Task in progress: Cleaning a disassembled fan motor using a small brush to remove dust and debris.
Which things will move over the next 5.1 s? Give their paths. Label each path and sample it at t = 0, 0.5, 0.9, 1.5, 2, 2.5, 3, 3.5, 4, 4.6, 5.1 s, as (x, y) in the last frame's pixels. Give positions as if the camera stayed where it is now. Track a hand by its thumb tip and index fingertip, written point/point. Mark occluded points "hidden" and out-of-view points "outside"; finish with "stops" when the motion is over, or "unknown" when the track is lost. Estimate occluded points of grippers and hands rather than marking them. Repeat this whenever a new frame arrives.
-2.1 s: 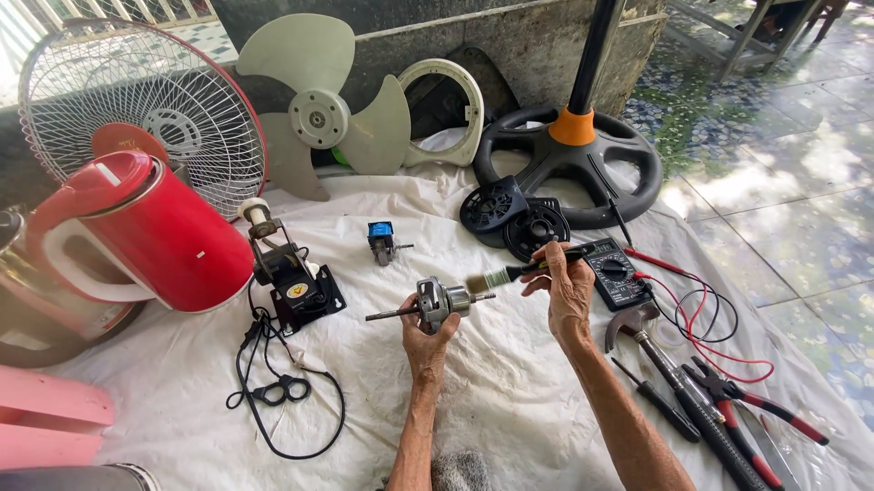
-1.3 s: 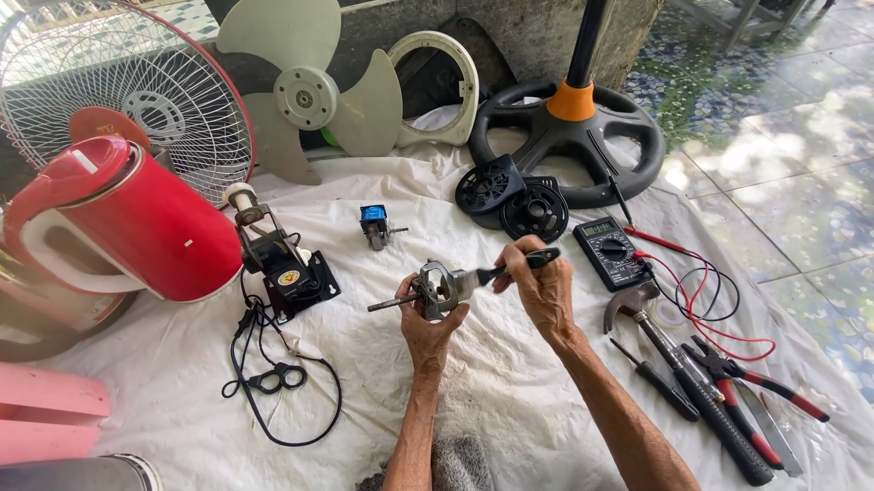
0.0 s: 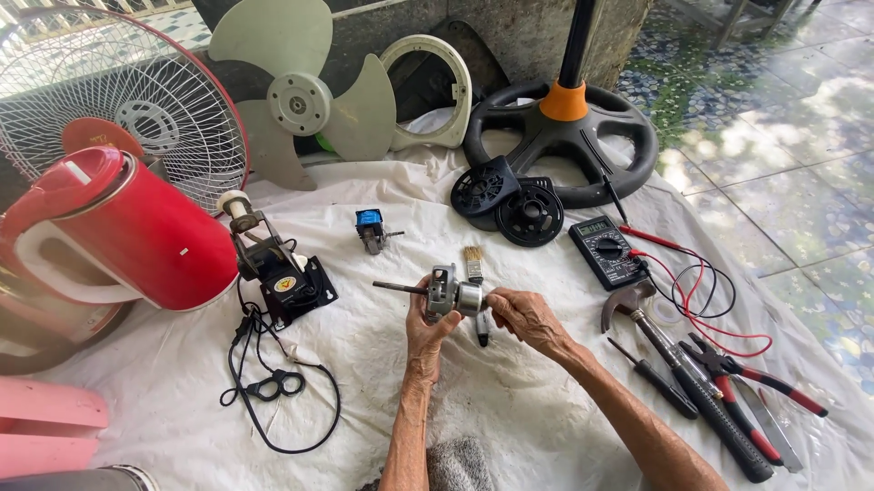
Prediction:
metal fan motor rotor with shaft and housing: (451, 295) (464, 289) (443, 293) (421, 289) (421, 291) (430, 295) (442, 298) (441, 299) (433, 301) (436, 305) (426, 297)
small black-handled paintbrush: (478, 296) (478, 296) (478, 296) (478, 296) (476, 280) (484, 267) (432, 287) (451, 280) (464, 277) (461, 274) (462, 286)
left hand: (460, 309)/(431, 275) (456, 306)/(445, 282) (440, 302)/(432, 281) (422, 299)/(401, 275) (408, 305)/(408, 283) (412, 305)/(417, 280) (425, 304)/(432, 282) (422, 307)/(430, 285) (405, 304)/(424, 280) (408, 305)/(425, 283) (397, 303)/(412, 280)
right hand: (488, 293)/(492, 318) (497, 297)/(496, 311) (480, 294)/(482, 306) (475, 309)/(480, 289) (506, 288)/(505, 263) (534, 245)/(537, 243) (477, 278)/(486, 279) (488, 267)/(493, 268) (498, 264)/(498, 271) (507, 265)/(504, 268) (489, 267)/(488, 276)

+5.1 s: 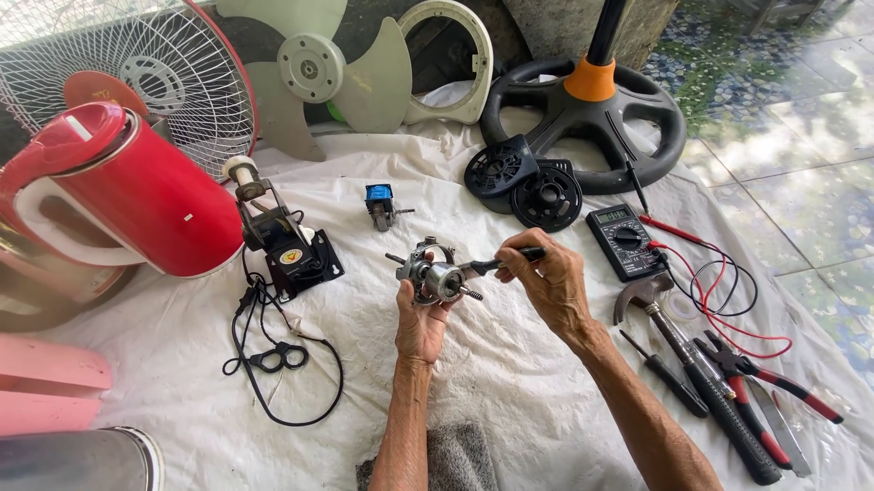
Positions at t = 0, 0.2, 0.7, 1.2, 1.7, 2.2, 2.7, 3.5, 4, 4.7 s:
metal fan motor rotor with shaft and housing: (434, 274) (429, 271) (426, 269) (427, 270) (425, 268) (421, 269) (430, 271) (457, 285) (465, 283) (435, 269)
small black-handled paintbrush: (497, 263) (513, 256) (497, 274) (514, 257) (463, 302) (468, 297) (482, 271) (526, 246) (524, 242) (508, 266)
left hand: (405, 279)/(421, 256) (404, 278)/(418, 256) (402, 277)/(414, 256) (399, 277)/(417, 256) (396, 273)/(414, 255) (387, 276)/(411, 255) (405, 280)/(417, 255) (439, 292)/(444, 260) (458, 294)/(447, 260) (418, 275)/(423, 254)
right hand: (505, 247)/(504, 256) (527, 234)/(523, 246) (507, 258)/(504, 272) (534, 260)/(520, 263) (446, 308)/(442, 305) (463, 308)/(458, 305) (492, 287)/(480, 282) (540, 235)/(537, 239) (527, 240)/(525, 240) (514, 334)/(501, 301)

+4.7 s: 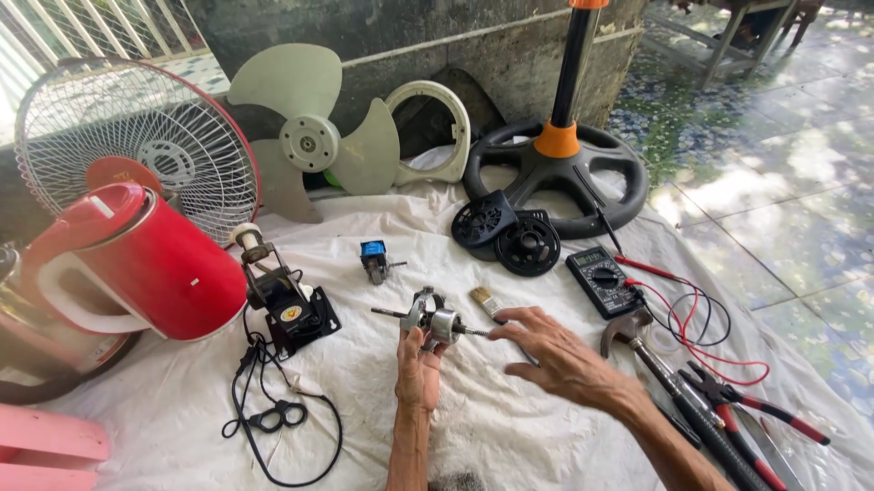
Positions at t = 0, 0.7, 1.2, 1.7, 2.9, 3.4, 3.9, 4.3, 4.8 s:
metal fan motor rotor with shaft and housing: (432, 321) (432, 324) (432, 324) (432, 321) (456, 328) (482, 348) (487, 351) stops
small black-handled paintbrush: (497, 312) (507, 334) (507, 334) (507, 334) (508, 288) (495, 290) (507, 290) (496, 297) (497, 282)
left hand: (415, 327)/(419, 307) (413, 331)/(416, 307) (414, 330)/(418, 308) (412, 329)/(415, 306) (450, 336)/(437, 309) (492, 373)/(476, 326) (503, 384)/(486, 326) stops

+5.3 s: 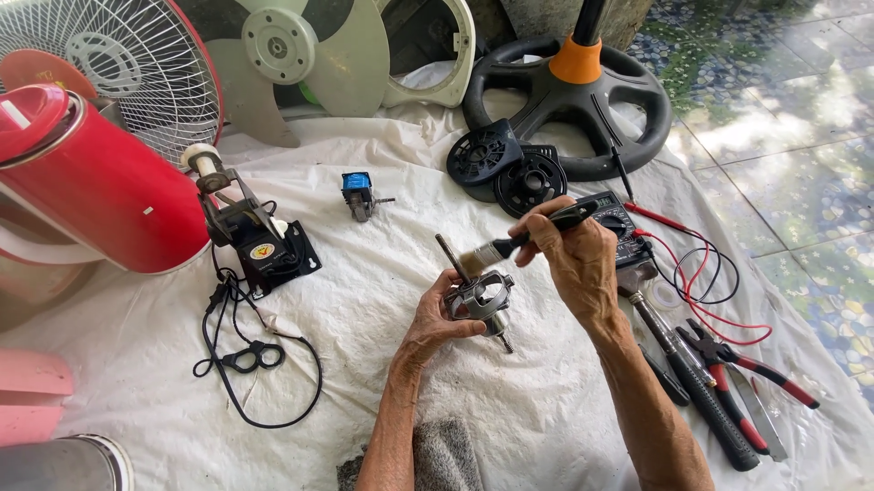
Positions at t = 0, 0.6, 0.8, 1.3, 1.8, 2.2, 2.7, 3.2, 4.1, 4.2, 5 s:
metal fan motor rotor with shaft and housing: (479, 297) (478, 298) (467, 289) (456, 284) (453, 285) (464, 280) (458, 259) (453, 262) (470, 276) (469, 275) (470, 266)
small black-handled paintbrush: (520, 239) (527, 241) (519, 233) (502, 250) (503, 270) (508, 258) (493, 242) (493, 249) (521, 239) (512, 244) (514, 246)
left hand: (492, 333)/(478, 275) (489, 329)/(475, 273) (478, 315)/(462, 266) (455, 308)/(444, 257) (452, 308)/(442, 252) (467, 302)/(445, 251) (460, 286)/(430, 245) (461, 287)/(429, 249) (472, 305)/(443, 249) (472, 305)/(443, 249) (463, 291)/(438, 246)
right hand: (521, 220)/(514, 227) (502, 236)/(503, 236) (503, 238)/(500, 237) (466, 263)/(473, 246) (462, 259)/(463, 268) (470, 251)/(469, 249) (465, 246)/(468, 228) (465, 264)/(471, 240) (505, 213)/(504, 245) (498, 218)/(501, 251) (481, 253)/(479, 231)

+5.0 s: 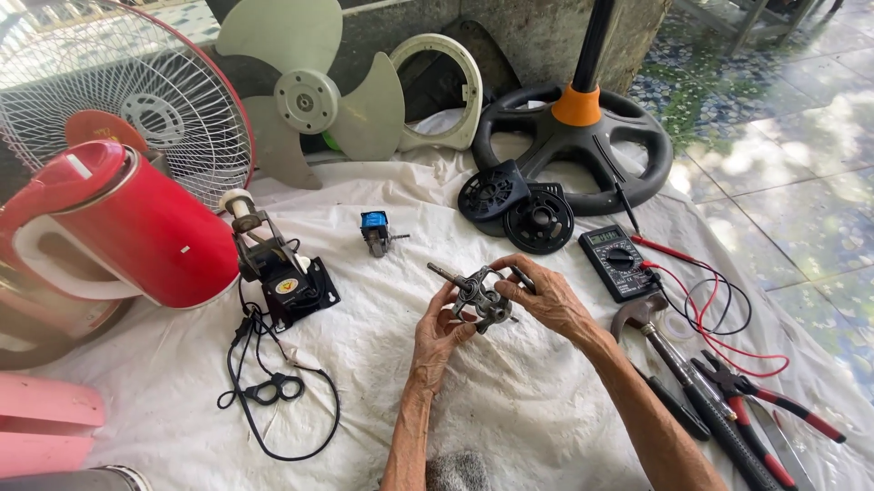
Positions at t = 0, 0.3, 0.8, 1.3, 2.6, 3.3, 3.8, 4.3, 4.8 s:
metal fan motor rotor with shaft and housing: (482, 299) (469, 298) (473, 311) (478, 313) (474, 322) (435, 318) (445, 322) (443, 320) (435, 317)
small black-handled paintbrush: (524, 278) (504, 286) (544, 268) (510, 279) (540, 294) (499, 304) (485, 312) (507, 297) (513, 294)
left hand: (476, 323)/(451, 280) (479, 326)/(454, 280) (487, 339)/(460, 281) (492, 345)/(467, 283) (489, 331)/(468, 293) (395, 307)/(431, 286) (409, 311)/(437, 296) (408, 312)/(436, 297) (398, 315)/(426, 297)
right hand: (492, 285)/(491, 265) (477, 303)/(482, 280) (519, 261)/(510, 260) (508, 255)/(506, 278) (528, 265)/(535, 290) (482, 312)/(490, 315) (467, 315)/(477, 324) (494, 292)/(503, 310) (495, 284)/(505, 305)

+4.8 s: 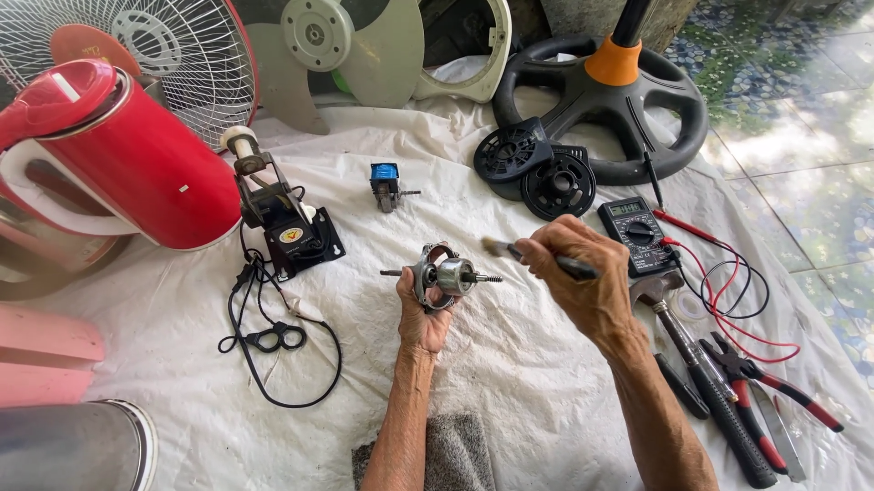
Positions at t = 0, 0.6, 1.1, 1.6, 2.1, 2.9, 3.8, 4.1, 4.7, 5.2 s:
metal fan motor rotor with shaft and housing: (442, 276) (433, 271) (434, 273) (439, 273) (434, 272) (450, 276) (456, 285) (461, 290) (434, 275) (431, 270)
small black-handled paintbrush: (537, 258) (505, 280) (514, 270) (514, 267) (476, 282) (514, 255) (507, 262) (501, 272) (501, 259) (496, 309)
left hand: (406, 271)/(435, 255) (393, 269)/(423, 248) (393, 268)/(429, 246) (409, 268)/(426, 251) (402, 265)/(422, 247) (415, 269)/(432, 252) (418, 272)/(460, 248) (422, 276)/(461, 252) (390, 267)/(426, 243) (392, 264)/(424, 241)
right hand: (519, 246)/(527, 268) (486, 274)/(508, 291) (497, 256)/(513, 278) (498, 254)/(506, 276) (455, 290)/(457, 279) (497, 260)/(502, 257) (502, 269)/(502, 269) (496, 280)/(495, 282) (481, 261)/(489, 253) (492, 321)/(484, 313)

